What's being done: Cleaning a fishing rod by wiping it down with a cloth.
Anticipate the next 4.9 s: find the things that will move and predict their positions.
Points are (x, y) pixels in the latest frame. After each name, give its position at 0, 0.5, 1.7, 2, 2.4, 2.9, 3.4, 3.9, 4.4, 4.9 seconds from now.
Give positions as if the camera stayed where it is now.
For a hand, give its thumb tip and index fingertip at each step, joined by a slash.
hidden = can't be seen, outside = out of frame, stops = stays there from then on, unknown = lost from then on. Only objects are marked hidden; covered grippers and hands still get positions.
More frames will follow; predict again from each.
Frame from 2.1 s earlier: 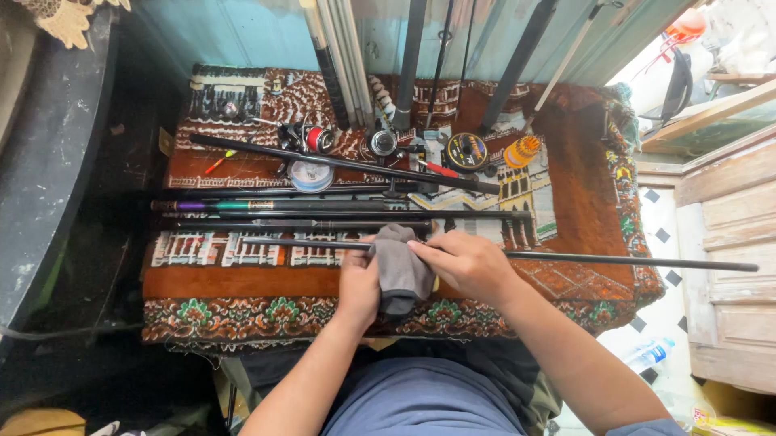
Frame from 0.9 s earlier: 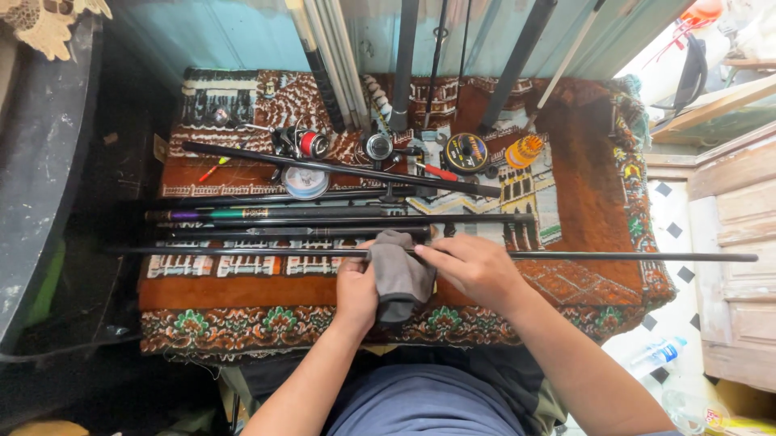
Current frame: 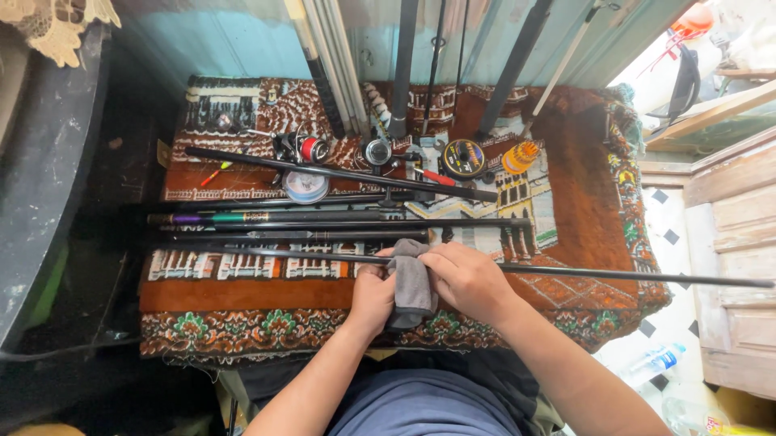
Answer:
black fishing rod section: (461, 265) (462, 261) (469, 256) (469, 260) (485, 256) (495, 260) (521, 257) (543, 259) (548, 259) (553, 259)
gray cloth: (411, 282) (409, 280) (392, 274) (401, 282) (390, 273) (392, 278) (400, 277) (395, 277) (400, 276) (386, 277)
left hand: (412, 257)/(409, 246) (409, 258)/(405, 249) (382, 250)/(378, 239) (397, 254)/(394, 247) (375, 245)/(375, 241) (374, 253)/(373, 247) (389, 249)/(390, 245) (382, 250)/(382, 244) (387, 251)/(383, 242) (368, 251)/(365, 242)

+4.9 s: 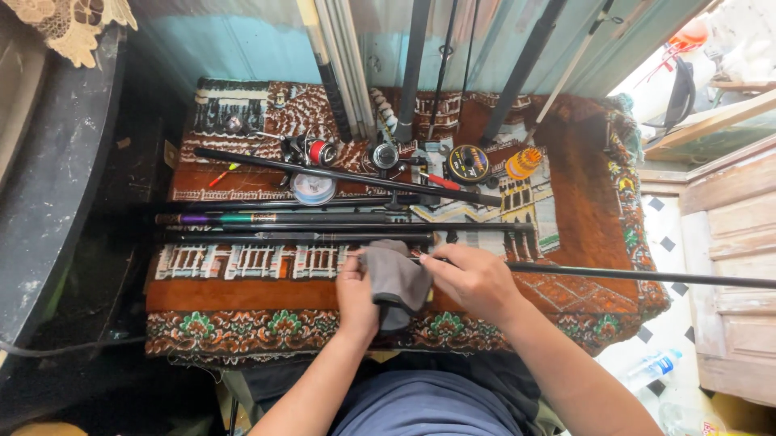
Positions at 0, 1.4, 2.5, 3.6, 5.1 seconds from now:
black fishing rod section: (564, 271) (556, 266) (495, 265) (439, 273) (459, 277)
gray cloth: (395, 283) (388, 278) (403, 283) (410, 291) (425, 295)
left hand: (378, 258)/(376, 248) (375, 254)/(374, 248) (389, 258)/(388, 245) (401, 264)/(398, 258) (426, 274)/(420, 263)
right hand: (432, 268)/(425, 261) (438, 262)/(432, 256) (440, 267)/(432, 262) (444, 278)/(436, 272) (443, 278)/(437, 272)

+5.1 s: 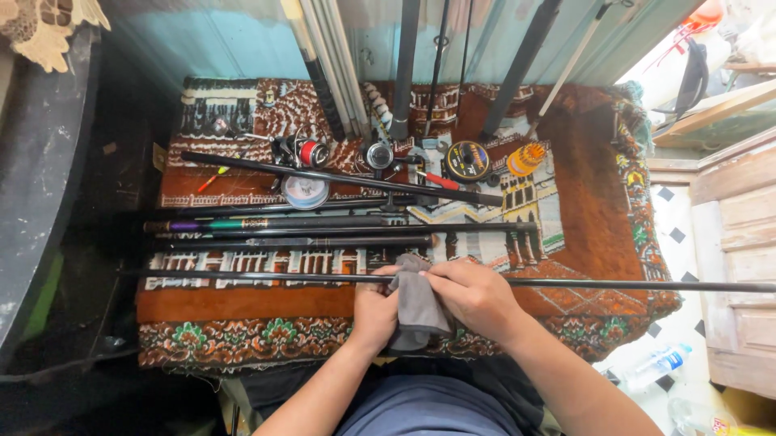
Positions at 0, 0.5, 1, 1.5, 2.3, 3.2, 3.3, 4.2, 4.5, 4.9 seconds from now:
black fishing rod section: (451, 281) (472, 269) (485, 263) (513, 269) (542, 274) (566, 268) (566, 268) (516, 278) (508, 262) (446, 260)
gray cloth: (416, 300) (412, 296) (389, 284) (384, 286) (407, 299) (402, 298) (403, 301) (387, 298) (378, 292) (364, 289)
left hand: (417, 277)/(411, 266) (404, 269)/(400, 260) (368, 255)/(367, 247) (365, 263)/(366, 255) (397, 274)/(401, 274) (401, 274)/(400, 266) (405, 271)/(404, 263) (379, 258)/(378, 247) (376, 257)/(376, 246) (369, 259)/(368, 247)
right hand: (433, 284)/(427, 278) (428, 277)/(423, 270) (434, 270)/(429, 262) (428, 275)/(421, 268) (419, 279)/(411, 273) (417, 282)/(410, 274) (418, 283)/(409, 276) (427, 277)/(421, 259) (436, 266)/(424, 255) (450, 267)/(443, 252)

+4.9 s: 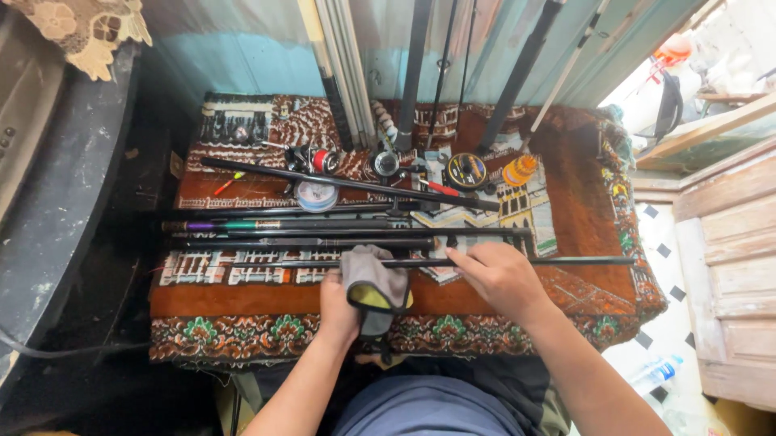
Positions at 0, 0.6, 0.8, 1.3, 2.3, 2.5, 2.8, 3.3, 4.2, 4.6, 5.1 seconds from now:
black fishing rod section: (451, 263) (392, 270) (365, 269) (336, 273) (280, 293) (280, 291) (279, 282) (280, 277) (330, 286) (353, 288) (402, 285)
gray cloth: (373, 291) (399, 290) (389, 290) (397, 290) (449, 303) (450, 303) (449, 306) (447, 308) (433, 303) stops
left hand: (379, 262)/(377, 251) (391, 267)/(388, 256) (381, 263)/(379, 252) (388, 266)/(387, 255) (453, 291)/(449, 277) (453, 289)/(447, 276) (456, 295)/(453, 280) (454, 294)/(448, 284) (430, 279)/(424, 275) (436, 283)/(430, 276) (435, 277)/(430, 270)
right hand: (455, 268)/(448, 254) (450, 273)/(443, 258) (465, 269)/(460, 250) (473, 276)/(476, 259) (469, 281)/(462, 277) (473, 273)/(467, 271) (470, 273)/(459, 275) (470, 281)/(463, 278) (533, 263)/(529, 257) (486, 271)/(470, 275) (477, 280)/(466, 277)

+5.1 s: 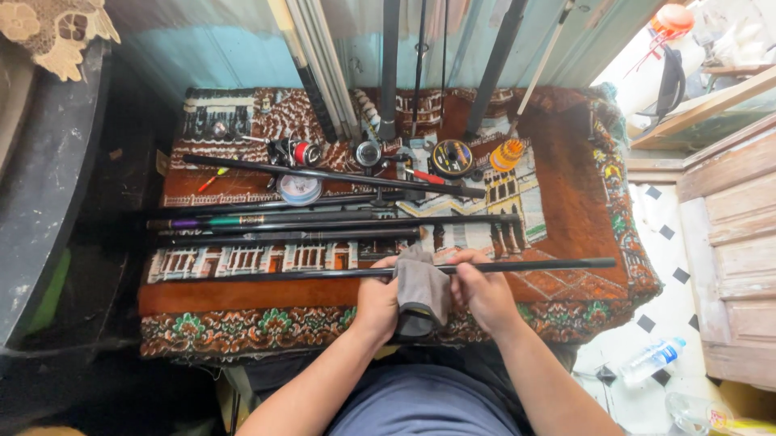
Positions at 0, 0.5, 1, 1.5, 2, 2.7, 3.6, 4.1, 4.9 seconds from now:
black fishing rod section: (386, 272) (400, 258) (436, 258) (461, 262) (484, 253) (481, 252) (388, 260) (366, 263) (329, 290)
gray cloth: (421, 292) (398, 282) (392, 283) (405, 287) (387, 284) (390, 278) (397, 277) (401, 279) (433, 289)
left hand: (418, 264)/(413, 257) (394, 262)/(390, 255) (384, 258)/(380, 251) (398, 259)/(394, 251) (382, 258)/(376, 250) (390, 256)/(382, 246) (397, 253)/(392, 242) (400, 259)/(395, 246) (432, 277)/(429, 264)
right hand: (461, 265)/(451, 263) (501, 237)/(489, 241) (471, 249)/(464, 246) (443, 263)/(434, 257) (468, 252)/(460, 248) (475, 246)/(469, 248) (472, 246)/(454, 246) (492, 244)/(478, 249) (466, 260)/(450, 267)

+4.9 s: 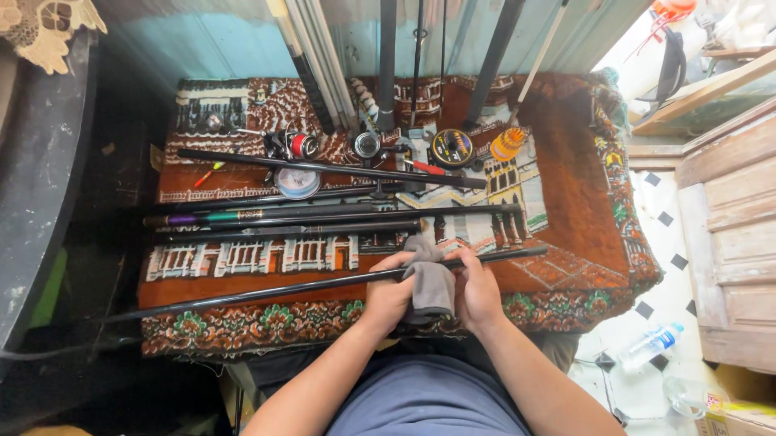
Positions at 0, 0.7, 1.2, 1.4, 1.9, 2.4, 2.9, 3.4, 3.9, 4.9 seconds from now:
black fishing rod section: (323, 285) (289, 288) (282, 290) (286, 291) (275, 299) (258, 305) (249, 297) (250, 291) (247, 288) (323, 278)
left hand: (427, 269)/(424, 256) (417, 269)/(411, 255) (428, 269)/(422, 255) (436, 268)/(431, 254) (436, 264)/(429, 251) (434, 260)/(426, 248) (433, 262)/(425, 252) (432, 269)/(426, 256) (422, 268)/(412, 254) (418, 263)/(409, 250)
right hand: (461, 251)/(445, 258) (495, 241)/(525, 234) (492, 248)/(511, 238) (503, 249)/(522, 239) (486, 254)/(488, 239) (461, 262)/(455, 241) (444, 263)/(437, 248) (442, 268)/(438, 259) (461, 263)/(459, 254) (504, 248)/(547, 236)

